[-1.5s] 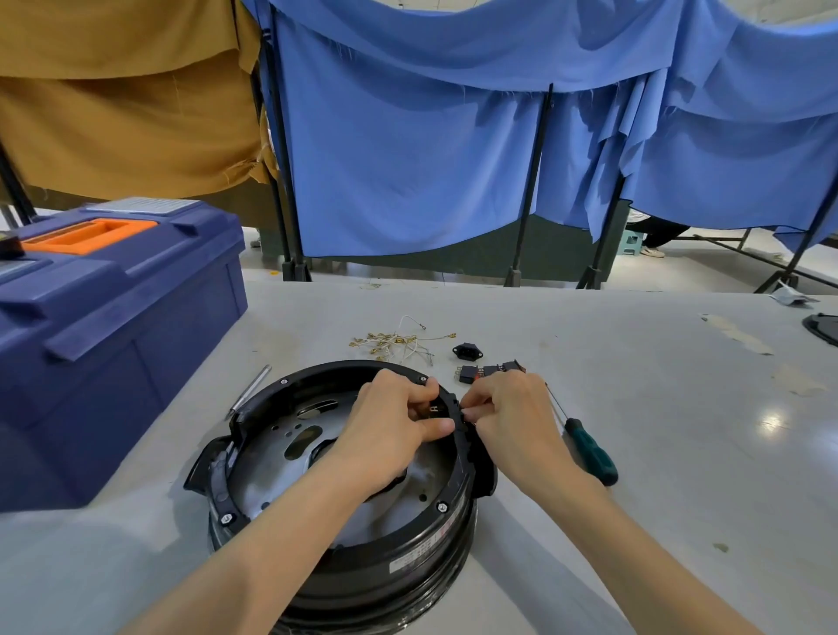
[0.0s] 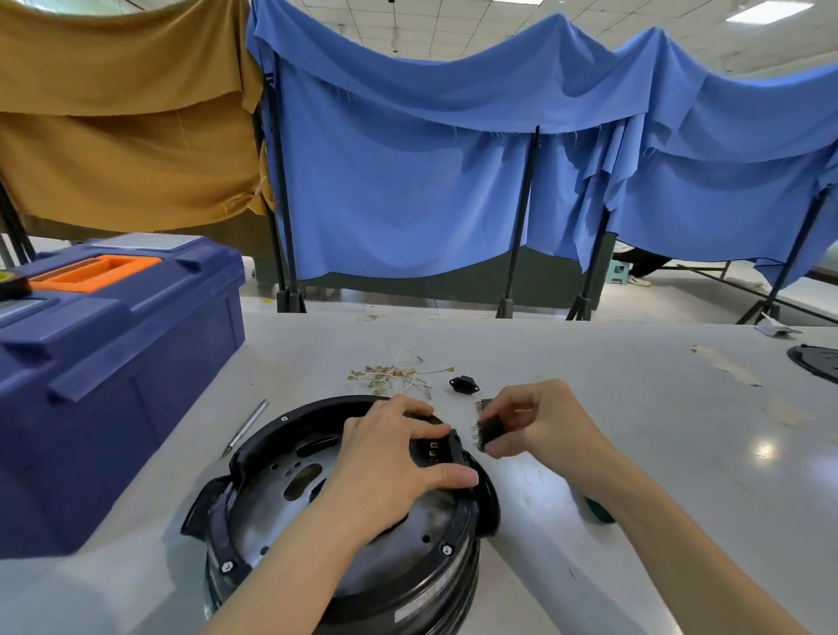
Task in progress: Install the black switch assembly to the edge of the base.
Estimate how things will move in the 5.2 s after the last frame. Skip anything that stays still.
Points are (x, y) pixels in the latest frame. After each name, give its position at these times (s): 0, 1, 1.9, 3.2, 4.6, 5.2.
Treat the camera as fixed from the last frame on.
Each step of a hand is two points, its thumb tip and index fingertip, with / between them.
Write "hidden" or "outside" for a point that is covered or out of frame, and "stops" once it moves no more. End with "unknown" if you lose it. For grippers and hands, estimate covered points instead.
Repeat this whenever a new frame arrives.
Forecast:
round black cooker base: (343, 513) (342, 521) (342, 523) (344, 526) (342, 530) (345, 532)
black rocker switch: (490, 431) (479, 465) (471, 461) (467, 467) hidden hidden
black rocker switch: (486, 405) (486, 405) (486, 405) (486, 405) (493, 422) (489, 473)
left hand: (484, 471)/(457, 418) (461, 471)/(457, 435) (460, 473)/(457, 438) (462, 479)/(456, 446) (464, 475)/(457, 442) (485, 499)/(471, 448)
right hand: (489, 456)/(481, 431) (481, 480)/(474, 465) (474, 479)/(475, 458) (473, 476)/(474, 470) (479, 438)/(487, 419) (485, 487)/(492, 469)

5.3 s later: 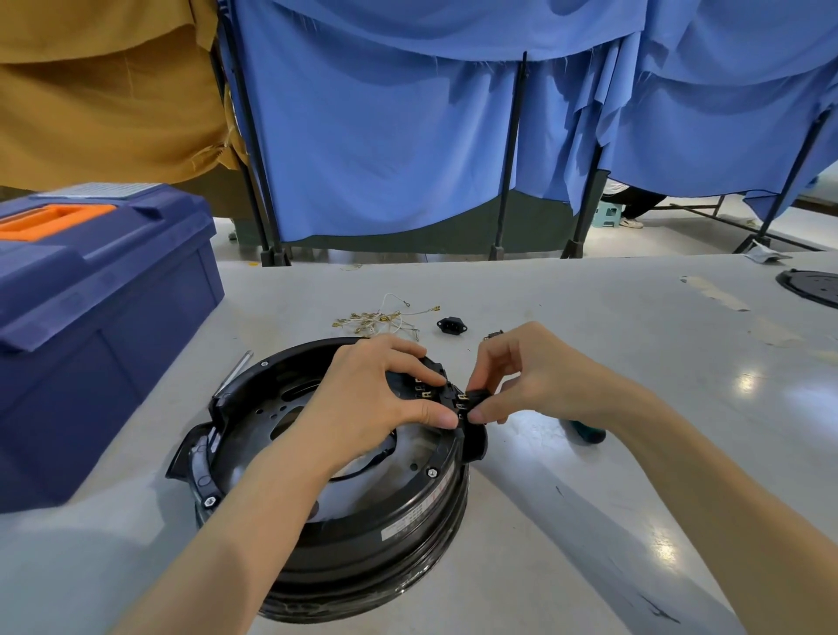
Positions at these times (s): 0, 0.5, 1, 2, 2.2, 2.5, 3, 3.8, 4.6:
black rocker switch: (474, 401) (470, 405) (467, 406) (464, 411) (462, 412) (461, 410) (457, 409) (455, 408) hidden
left hand: (470, 423)/(456, 380) (458, 421)/(450, 384) (458, 421)/(450, 385) (456, 422)/(450, 391) (455, 423)/(449, 388) (457, 424)/(451, 391) (450, 423)/(445, 391) (451, 425)/(448, 391) (441, 387)/(444, 392)
right hand: (471, 415)/(480, 398) (466, 421)/(477, 408) (466, 420)/(472, 405) (480, 418)/(471, 400) (468, 414)/(469, 404) (466, 414)/(464, 404) (459, 417)/(459, 407) (446, 415)/(471, 408) (500, 340)/(494, 333)

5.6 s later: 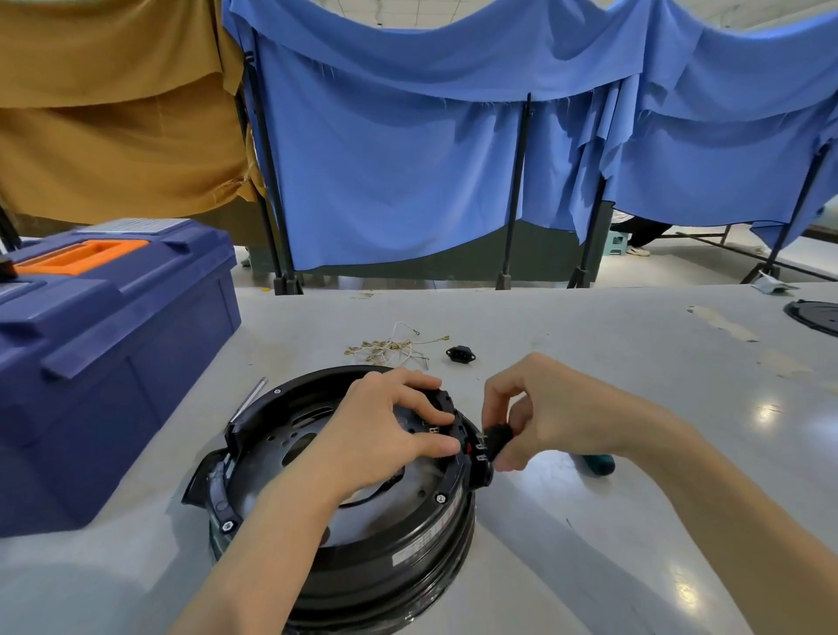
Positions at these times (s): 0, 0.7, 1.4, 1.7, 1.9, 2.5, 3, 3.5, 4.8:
round black cooker base: (340, 487) (340, 489) (339, 489) (341, 488) (340, 489) (341, 490) (347, 482) (390, 502) (404, 481)
black rocker switch: (495, 441) (478, 455) (475, 461) (474, 460) (472, 460) (472, 461) hidden hidden hidden
left hand: (458, 446)/(458, 424) (459, 462)/(453, 428) (455, 461)/(453, 425) (454, 462)/(456, 426) (453, 466)/(457, 429) (452, 469)/(459, 431) (450, 424)/(480, 393) (446, 399)/(447, 373) (379, 370)/(361, 388)
right hand: (498, 466)/(495, 440) (474, 478)/(479, 445) (480, 468)/(482, 449) (470, 462)/(488, 444) (470, 463)/(488, 447) (464, 471)/(487, 436) (426, 457)/(445, 483) (483, 432)/(470, 425) (498, 413)/(504, 405)

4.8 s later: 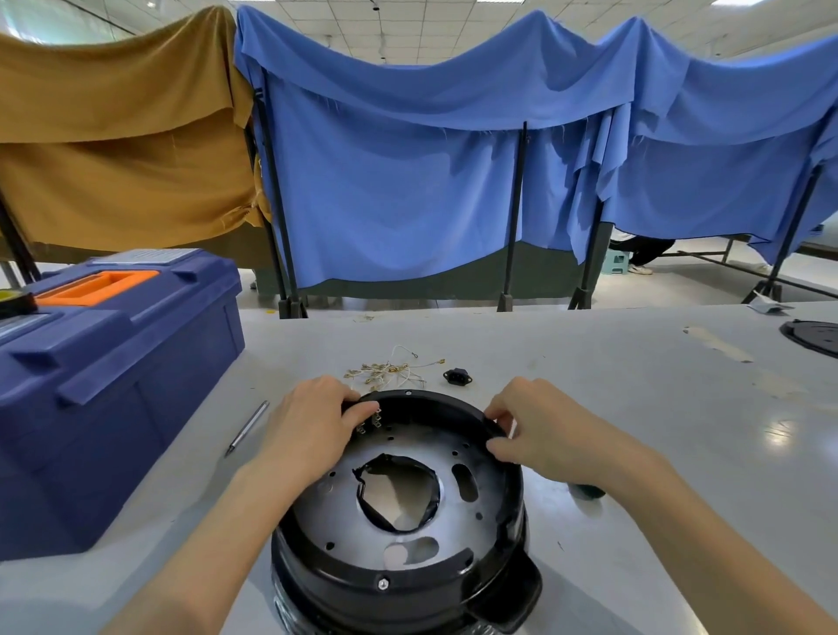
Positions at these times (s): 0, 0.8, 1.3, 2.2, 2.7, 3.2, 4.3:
round black cooker base: (399, 504) (397, 524) (374, 517) (363, 506) (361, 508) stops
black oval power socket: (457, 377) (457, 377) (457, 377) (457, 377) (456, 380) (449, 389) (472, 435)
left hand: (375, 394)/(358, 412) (372, 402)/(348, 415) (376, 404)/(361, 386) (414, 397)/(426, 379) (413, 397)/(427, 380) (450, 407)/(439, 362) (467, 433)/(470, 428)
right hand: (490, 437)/(496, 428) (473, 425)/(469, 414) (454, 418)/(445, 421) (464, 386)/(450, 365) (460, 388)/(455, 370) (458, 390)/(440, 376) (473, 440)/(470, 431)

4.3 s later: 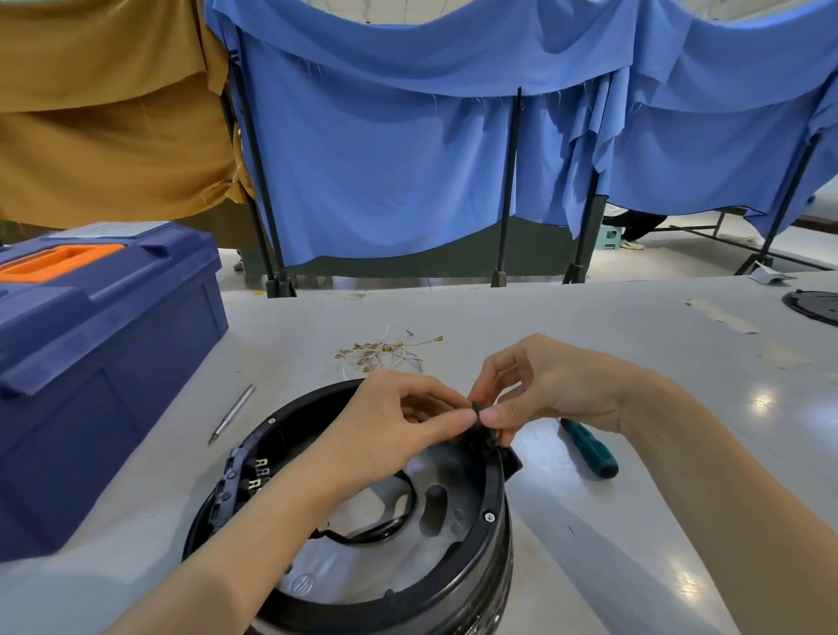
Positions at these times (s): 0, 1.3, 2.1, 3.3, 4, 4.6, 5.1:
black oval power socket: (477, 418) (477, 397) (474, 421) (474, 424) stops
left hand: (471, 415)/(474, 410) (468, 406)/(465, 389) (463, 460)/(464, 411) (476, 445)/(468, 415) (477, 453)/(471, 417) (475, 454)/(472, 421) (483, 436)/(479, 417)
right hand: (477, 422)/(473, 412) (482, 424)/(475, 390) (482, 429)/(466, 401) (482, 430)/(477, 417) (481, 429)/(474, 416) (480, 430)/(468, 404) (468, 421)/(463, 417)

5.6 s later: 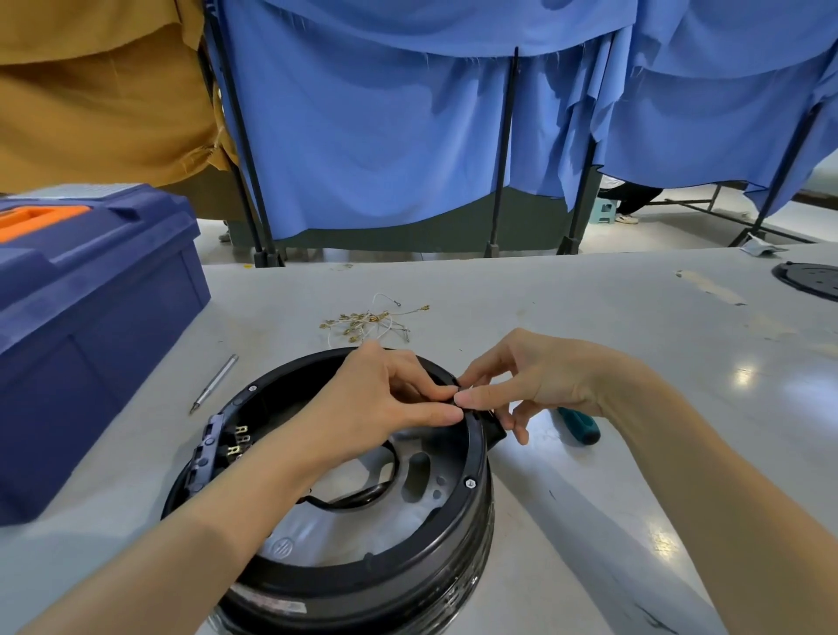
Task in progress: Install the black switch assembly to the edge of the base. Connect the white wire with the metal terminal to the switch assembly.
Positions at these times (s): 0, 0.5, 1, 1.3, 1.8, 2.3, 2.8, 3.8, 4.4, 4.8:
round black cooker base: (333, 479) (341, 470) (371, 458) (406, 460) (411, 460) (408, 456) (407, 456) (400, 452) stops
bunch of white wires with brass terminals: (369, 322) (369, 322) (369, 322) (369, 322) (369, 322) (369, 322) (356, 316) (417, 304) (408, 322) (363, 329)
left hand: (463, 410)/(459, 396) (377, 332)/(384, 331) (312, 358)/(320, 361) (338, 352)/(344, 358) (316, 331)/(325, 343) (326, 321)/(328, 312) (319, 310)/(319, 303) (402, 321)/(402, 308) (411, 303)/(396, 344) (376, 314)/(347, 308)
right hand: (450, 398)/(449, 402) (443, 386)/(437, 365) (453, 395)/(424, 356) (476, 394)/(451, 359) (451, 351)/(444, 330) (448, 344)/(416, 340) (450, 344)/(416, 343) (457, 266)/(438, 271) (426, 309)/(414, 303) (441, 285)/(429, 292)

